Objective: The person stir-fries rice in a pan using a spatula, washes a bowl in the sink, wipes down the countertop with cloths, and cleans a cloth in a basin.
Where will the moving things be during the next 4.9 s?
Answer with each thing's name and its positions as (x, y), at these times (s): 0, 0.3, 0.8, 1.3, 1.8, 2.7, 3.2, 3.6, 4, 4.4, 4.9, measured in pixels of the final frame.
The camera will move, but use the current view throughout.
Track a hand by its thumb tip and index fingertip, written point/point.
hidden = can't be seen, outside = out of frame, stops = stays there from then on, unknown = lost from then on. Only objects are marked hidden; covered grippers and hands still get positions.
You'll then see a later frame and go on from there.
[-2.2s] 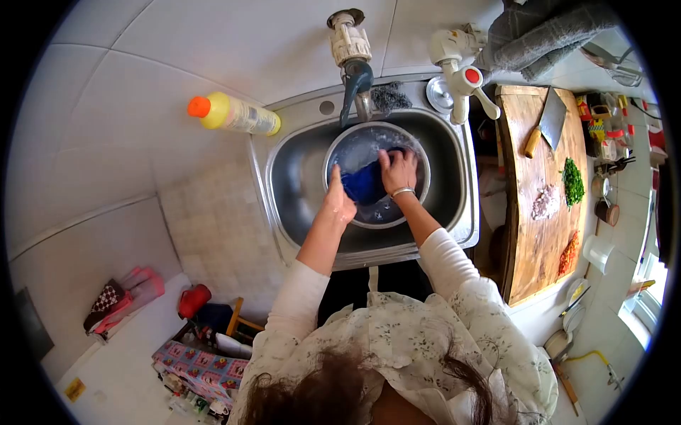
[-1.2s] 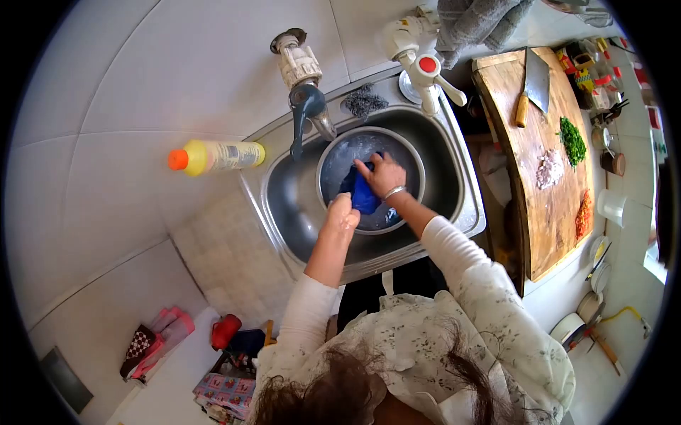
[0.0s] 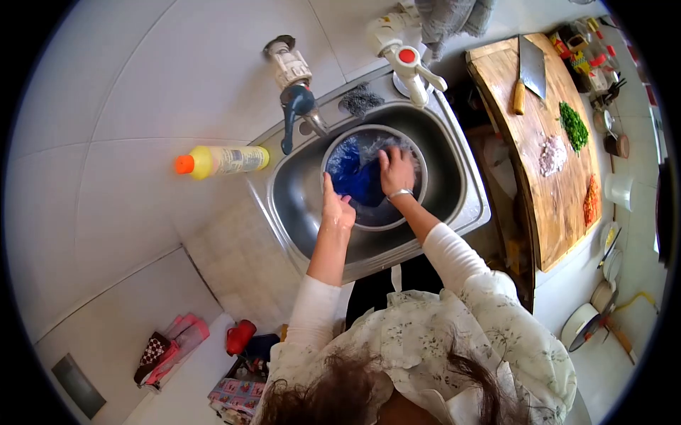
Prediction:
blue cloth: (359, 178) (354, 170) (359, 185) (352, 177) (350, 196) (357, 190) (350, 185) (350, 175) (353, 167) (352, 179) (358, 189)
left hand: (330, 172)/(340, 174) (347, 176)/(365, 179) (358, 176)/(362, 171) (360, 182)/(358, 187) (337, 181)/(356, 172) (346, 169)/(367, 172) (355, 182)/(368, 174) (355, 174)/(371, 178) (355, 173)/(367, 171) (359, 180)/(355, 183) (350, 165)/(368, 165)
right hand: (379, 154)/(388, 148) (369, 185)/(369, 164) (367, 173)/(372, 175) (367, 175)/(359, 158) (338, 193)/(348, 187) (354, 186)/(359, 175) (350, 176)/(357, 177) (371, 181)/(369, 160) (352, 174)/(362, 174) (368, 173)/(377, 156) (344, 178)/(351, 179)

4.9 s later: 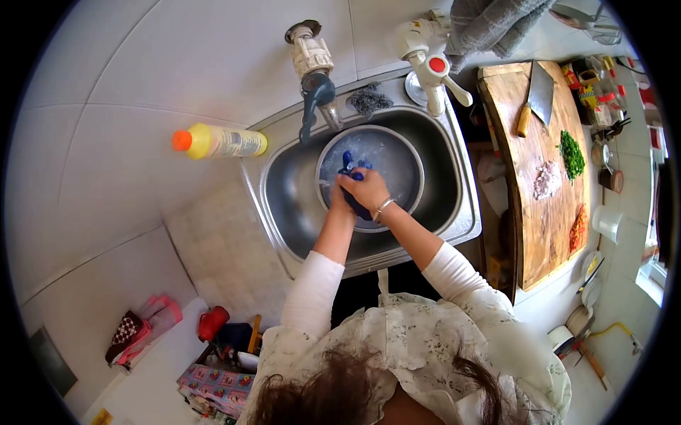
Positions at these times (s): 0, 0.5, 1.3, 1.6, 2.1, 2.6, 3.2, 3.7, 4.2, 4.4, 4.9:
blue cloth: (353, 188) (360, 176) (352, 178) (359, 177) (351, 171) (352, 181) (349, 170) (356, 182) (350, 173) (353, 174) (367, 160)
left hand: (348, 163)/(366, 166) (340, 174)/(356, 173) (350, 181)/(359, 177) (349, 174)/(363, 177) (356, 177)/(368, 172) (339, 180)/(345, 178) (360, 174)/(369, 170) (346, 179)/(352, 175) (348, 168)/(364, 167) (357, 179)/(364, 172) (360, 181)/(354, 176)
right hand: (342, 176)/(348, 177) (366, 181)/(373, 163) (351, 176)/(360, 174) (370, 186)/(372, 168) (351, 173)/(361, 174) (366, 167)/(369, 162) (355, 166)/(362, 172) (366, 159)/(374, 160) (342, 189)/(353, 181) (355, 161)/(364, 170) (377, 152)/(377, 144)

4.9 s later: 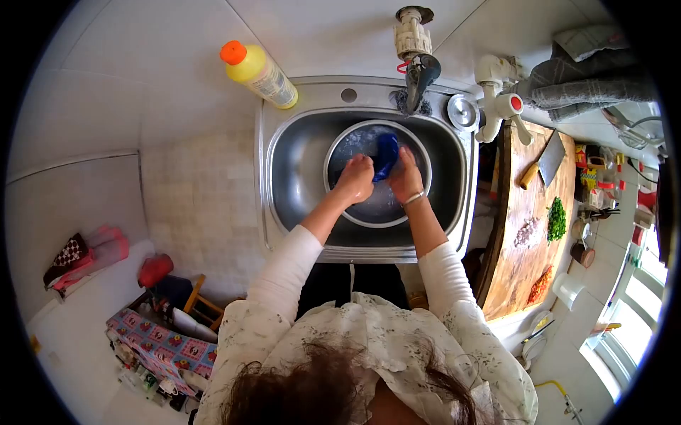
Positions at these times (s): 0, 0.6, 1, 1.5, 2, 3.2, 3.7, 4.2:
blue cloth: (385, 155) (363, 178) (367, 174) (361, 179) (367, 184) (362, 183) (360, 160) (359, 171)
left hand: (372, 173)/(368, 165) (353, 157)/(365, 158) (342, 160)/(353, 165) (347, 155)/(361, 156) (353, 173)/(359, 172) (356, 174)/(365, 173) (358, 158)/(376, 169) (366, 174)/(376, 169)
right hand: (398, 152)/(398, 145) (356, 170)/(364, 169) (385, 152)/(404, 143) (354, 177)/(359, 165) (369, 165)/(380, 166) (376, 160)/(381, 159) (363, 173)/(367, 167) (366, 170)/(367, 176)

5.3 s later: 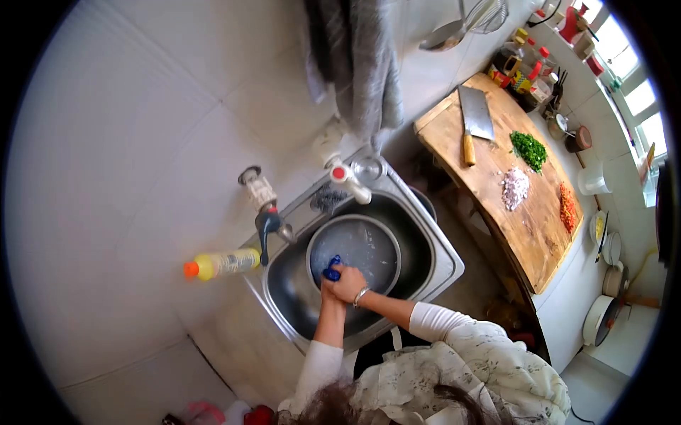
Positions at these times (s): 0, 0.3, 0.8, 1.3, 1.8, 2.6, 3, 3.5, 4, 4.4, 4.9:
blue cloth: (332, 270) (342, 269) (338, 272) (347, 274) (337, 267) (348, 275) (370, 270) (362, 274) (365, 269) (370, 270) (352, 290)
left hand: (331, 260)/(341, 254) (318, 265)/(328, 262) (331, 262)/(342, 259) (333, 273)/(337, 267) (331, 258)/(350, 256) (336, 263)/(349, 261) (359, 276)/(362, 268) (358, 283)/(360, 276) (370, 286)/(370, 284) (368, 288)/(361, 275) (332, 268)/(351, 273)
right hand: (327, 273)/(335, 268) (347, 257)/(351, 242) (331, 281)/(340, 269) (340, 257)/(348, 246) (338, 278)/(343, 268) (357, 286)/(349, 270) (375, 234)/(365, 233) (351, 252)/(348, 246) (353, 266)/(347, 250) (361, 269)/(363, 260) (376, 307)/(365, 309)

